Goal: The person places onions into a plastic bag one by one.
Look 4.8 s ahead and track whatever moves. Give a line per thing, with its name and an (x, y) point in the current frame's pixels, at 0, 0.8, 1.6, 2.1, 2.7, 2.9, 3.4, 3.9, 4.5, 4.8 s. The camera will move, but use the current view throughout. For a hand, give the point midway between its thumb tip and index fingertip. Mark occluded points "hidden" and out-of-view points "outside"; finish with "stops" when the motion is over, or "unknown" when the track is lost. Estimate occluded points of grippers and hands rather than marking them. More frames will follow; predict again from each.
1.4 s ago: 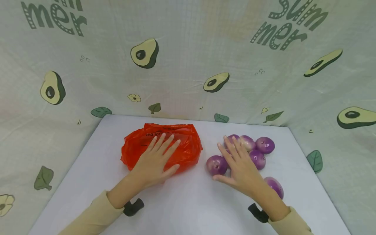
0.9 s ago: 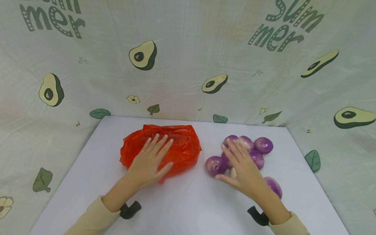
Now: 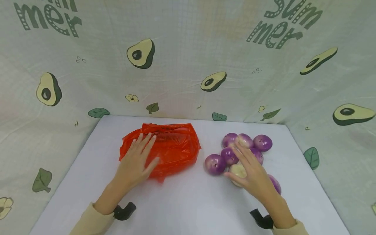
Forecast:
left hand: (157, 149) (134, 148) (124, 151) (123, 156) (124, 158) stops
right hand: (230, 163) (246, 168) (260, 173) (270, 180) (277, 187) stops

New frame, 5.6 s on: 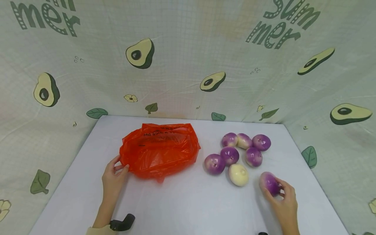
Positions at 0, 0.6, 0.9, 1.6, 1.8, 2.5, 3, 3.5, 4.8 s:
purple onion: (270, 183) (264, 172) (253, 164) (228, 154) (220, 153) (194, 149) (178, 149) (164, 152) (147, 163)
right hand: (275, 187) (270, 176) (258, 169) (231, 158) (222, 156) (194, 151) (177, 151) (161, 153) (144, 163)

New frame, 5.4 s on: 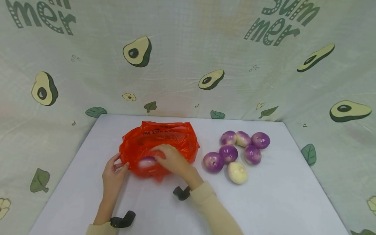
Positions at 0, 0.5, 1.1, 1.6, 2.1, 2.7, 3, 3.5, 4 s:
right hand: (152, 156) (165, 156) (194, 159) (215, 162) (230, 165) (242, 167) (244, 168) stops

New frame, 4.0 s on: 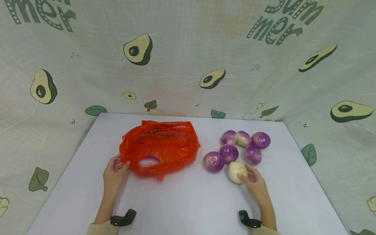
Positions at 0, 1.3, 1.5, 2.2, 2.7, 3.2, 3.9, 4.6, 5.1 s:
white onion: (237, 172) (234, 165) (228, 162) (216, 156) (205, 152) (195, 149) (188, 148) (179, 147) (174, 147)
right hand: (246, 170) (242, 165) (236, 161) (223, 154) (211, 151) (200, 148) (192, 146) (181, 145) (176, 146)

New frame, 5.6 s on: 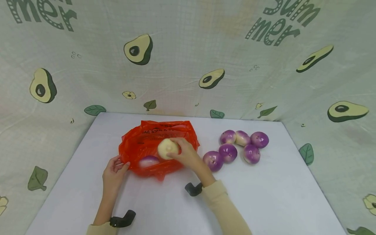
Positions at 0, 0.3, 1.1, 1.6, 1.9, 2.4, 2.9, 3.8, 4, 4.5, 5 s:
right hand: (168, 148) (166, 150) (168, 149) (180, 149) (188, 149) (200, 151) (213, 153) (220, 157) (220, 157) stops

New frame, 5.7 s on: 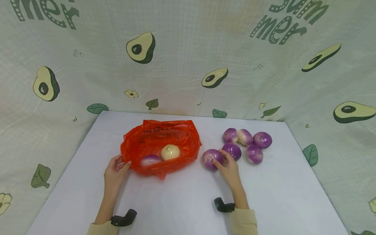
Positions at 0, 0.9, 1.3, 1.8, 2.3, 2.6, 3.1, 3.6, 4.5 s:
purple onion: (213, 159) (208, 148) (201, 147) (193, 145) (186, 146) (181, 146) (170, 150) (163, 152) (166, 156)
right hand: (218, 157) (213, 147) (206, 144) (195, 143) (187, 144) (182, 144) (170, 149) (162, 153) (168, 156)

